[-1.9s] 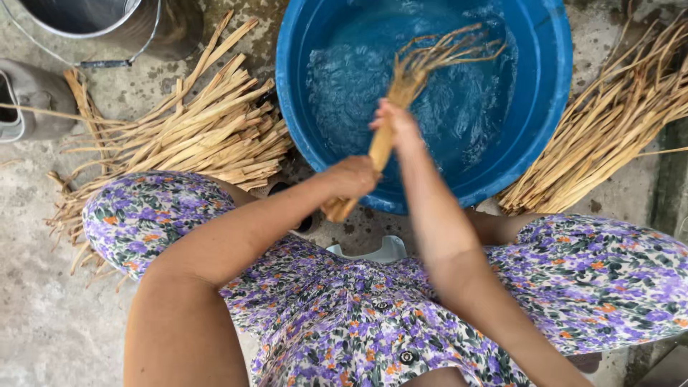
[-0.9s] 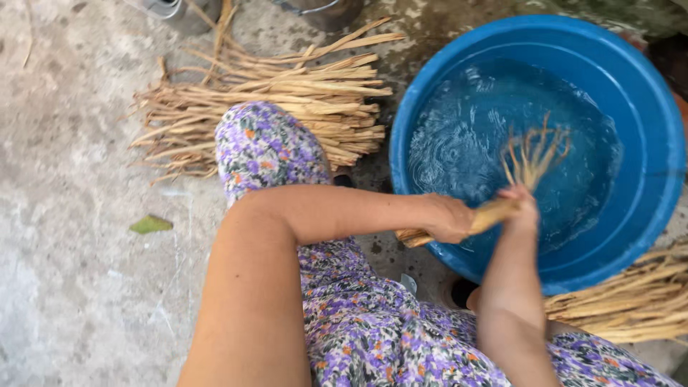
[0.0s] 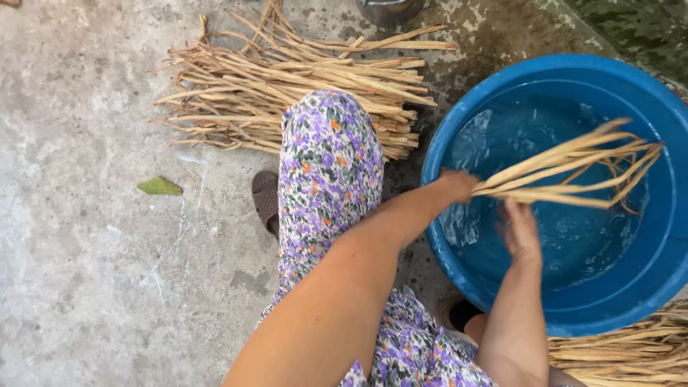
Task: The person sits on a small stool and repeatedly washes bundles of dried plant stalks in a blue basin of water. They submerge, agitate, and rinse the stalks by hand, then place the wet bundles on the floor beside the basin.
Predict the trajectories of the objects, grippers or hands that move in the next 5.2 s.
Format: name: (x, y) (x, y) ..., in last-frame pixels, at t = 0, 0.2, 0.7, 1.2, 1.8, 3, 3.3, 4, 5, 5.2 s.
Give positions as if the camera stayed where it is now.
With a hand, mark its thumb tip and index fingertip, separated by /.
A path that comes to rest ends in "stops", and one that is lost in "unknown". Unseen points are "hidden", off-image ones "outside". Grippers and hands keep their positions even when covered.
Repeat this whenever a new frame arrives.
bundle of dried plant stalks: (559, 167) (558, 168) (510, 174) (525, 242) (515, 201) (513, 175) (505, 173) (511, 185) (506, 178) (531, 205)
left hand: (470, 202)/(480, 188) (461, 206)/(462, 194) (464, 238)/(457, 234) (479, 264)/(462, 243) (446, 248)/(438, 240) (456, 184)/(447, 172) (453, 204)/(441, 201) (501, 207)/(469, 207) (513, 181)/(509, 181) (526, 132)/(524, 133)
right hand: (512, 195)/(511, 189) (511, 228)/(506, 225) (471, 189)/(490, 188) (549, 208)/(544, 210) (503, 179)/(497, 182) (522, 219)/(521, 218) (475, 187)/(456, 192) (465, 203)/(469, 199) (499, 256)/(500, 240) (607, 309)/(596, 315)

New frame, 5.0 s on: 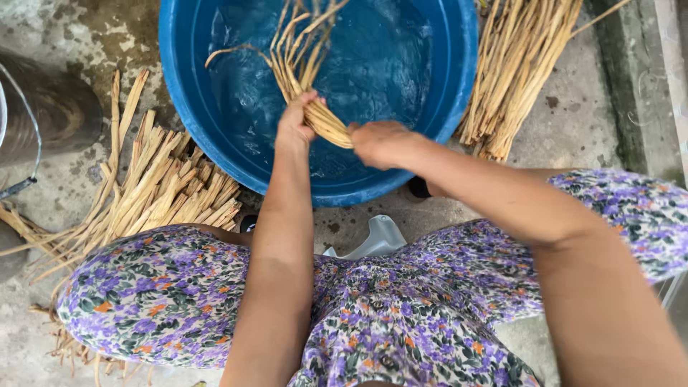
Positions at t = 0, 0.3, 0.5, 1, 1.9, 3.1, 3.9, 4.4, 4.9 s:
bundle of dried plant stalks: (303, 97) (327, 102) (398, 44) (509, 78) hidden hidden hidden hidden hidden
bundle of dried plant stalks: hidden hidden hidden hidden hidden (148, 204) (50, 171) (190, 98) (328, 26)
left hand: (315, 83)/(314, 87) (265, 55)/(265, 57) (276, 21)/(275, 16) outside (84, 208)/(59, 194) (162, 221)/(134, 211) (34, 147)/(30, 143) unknown
right hand: (367, 148)/(357, 134) (432, 108)/(441, 110) (564, 48)/(572, 52) (492, 113)/(502, 111) (537, 69)/(562, 44) (522, 10)/outside (500, 15)/outside (509, 51)/(503, 22) (465, 47)/outside

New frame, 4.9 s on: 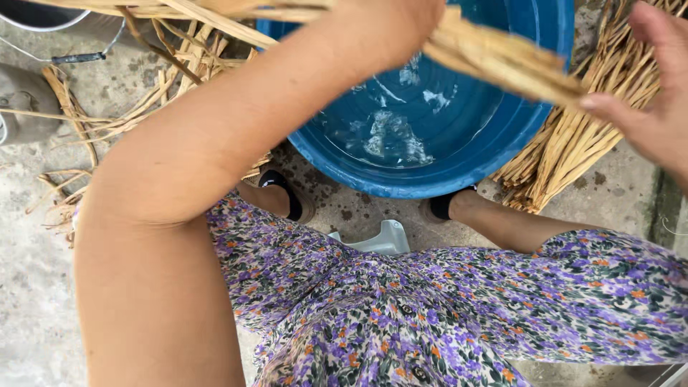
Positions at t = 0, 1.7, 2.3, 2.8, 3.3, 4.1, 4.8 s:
bundle of dried plant stalks: (451, 41) (457, 21) (386, 57) (385, 61) (419, 58) (389, 91) (385, 81)
left hand: (411, 36)/(420, 22) outside (272, 17)/(250, 15) outside/(294, 1) outside (358, 116)/(354, 115) (374, 92)/(391, 102)
right hand: (571, 112)/(623, 22) (422, 77)/(430, 67) (393, 99)/(435, 71) (400, 116)/(413, 115) (398, 101)/(420, 81) (412, 105)/(421, 97) (373, 101)/(381, 100)

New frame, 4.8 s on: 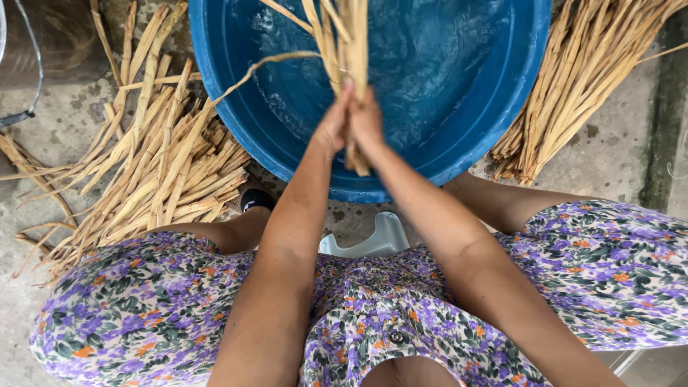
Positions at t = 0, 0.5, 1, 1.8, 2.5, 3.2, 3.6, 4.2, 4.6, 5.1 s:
bundle of dried plant stalks: (349, 59) (343, 60) (361, 79) (305, 65) (362, 74) (309, 92) (313, 100) (367, 104) (386, 140) (361, 135)
left hand: (340, 73)/(361, 78) (337, 85)/(360, 76) (353, 98)/(351, 93) (310, 74)/(332, 77) (380, 128)/(368, 122) (298, 82)/(337, 60) (297, 73)/(333, 62) (382, 114)/(365, 107) (358, 80)/(370, 91) (337, 67)/(360, 59)
right hand: (340, 85)/(349, 80) (337, 86)/(346, 72) (400, 63)/(398, 68) (302, 98)/(322, 71) (359, 48)/(376, 36) (300, 90)/(312, 73) (307, 88)/(330, 60) (362, 39)/(372, 40) (370, 66)/(382, 73) (348, 61)/(360, 45)

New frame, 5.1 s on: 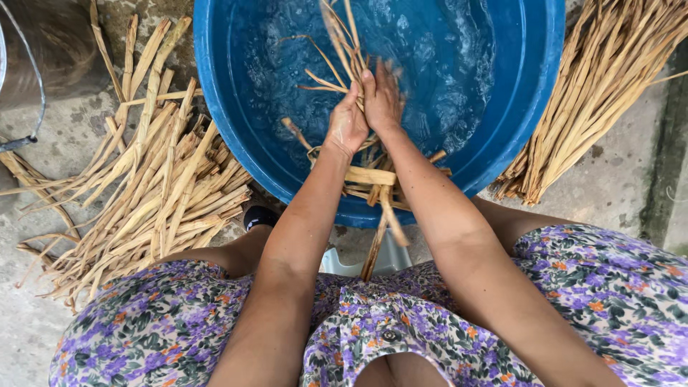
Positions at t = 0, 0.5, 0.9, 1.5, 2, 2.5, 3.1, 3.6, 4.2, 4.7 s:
bundle of dried plant stalks: (368, 140) (377, 140) (356, 150) (369, 158) (369, 104) (344, 91) (361, 91) (341, 95) (315, 85) (374, 90)
left hand: (348, 70)/(371, 62) (372, 84)/(383, 86) (304, 70)/(332, 57) (319, 82)/(347, 83) outside/(297, 3) (336, 70)/(365, 64) (344, 62)/(370, 62) (347, 97)/(375, 104) (294, 60)/(327, 57) (357, 102)/(363, 111)
right hand: (359, 65)/(373, 48) (372, 67)/(378, 54) (301, 72)/(307, 48) (318, 90)/(321, 69) (477, 3)/(438, 15) (332, 79)/(343, 67) (351, 73)/(357, 59) (319, 109)/(339, 90) (310, 101)/(328, 76) (389, 87)/(379, 92)

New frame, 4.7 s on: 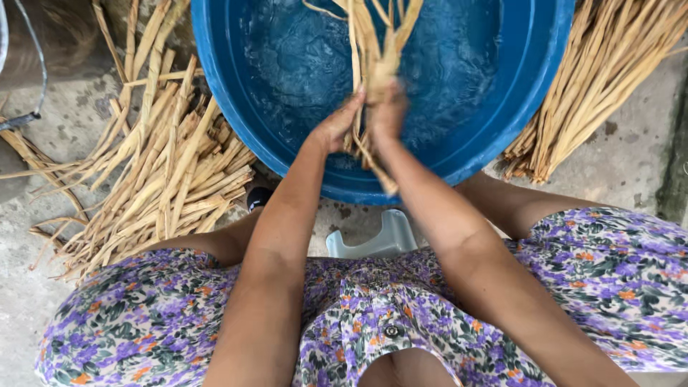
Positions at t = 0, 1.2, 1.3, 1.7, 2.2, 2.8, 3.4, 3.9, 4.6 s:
bundle of dried plant stalks: (376, 70) (359, 83) (361, 73) (369, 69) (374, 70) (371, 69) (376, 74) (375, 82) (366, 78)
left hand: (359, 82)/(366, 93) (313, 63)/(310, 60) (308, 55)/(287, 47) (368, 78)/(354, 67) (312, 59)/(301, 55) (324, 102)/(313, 104) (348, 83)/(337, 87) (358, 117)/(343, 113) (371, 118)/(363, 113)

